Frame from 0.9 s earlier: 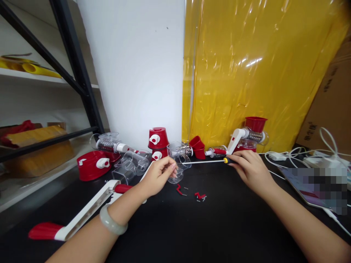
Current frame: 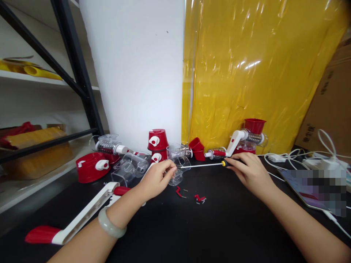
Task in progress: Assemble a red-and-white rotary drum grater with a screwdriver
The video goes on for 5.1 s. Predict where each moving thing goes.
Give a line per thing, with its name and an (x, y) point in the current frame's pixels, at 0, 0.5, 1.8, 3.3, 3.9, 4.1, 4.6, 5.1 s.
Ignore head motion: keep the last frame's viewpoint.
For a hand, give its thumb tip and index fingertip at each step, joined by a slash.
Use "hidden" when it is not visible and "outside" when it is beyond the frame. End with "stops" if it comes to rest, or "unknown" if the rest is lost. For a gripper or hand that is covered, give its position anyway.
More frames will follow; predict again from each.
clear plastic grater housing: (174, 174) (174, 174) (173, 169) (157, 142) stops
left hand: (175, 169)/(174, 175) (172, 169)/(173, 174) (177, 175)/(167, 153) (160, 153)/(153, 149) (161, 153)/(154, 150) (161, 153)/(154, 150) (163, 155)/(155, 152) (164, 155)/(156, 153)

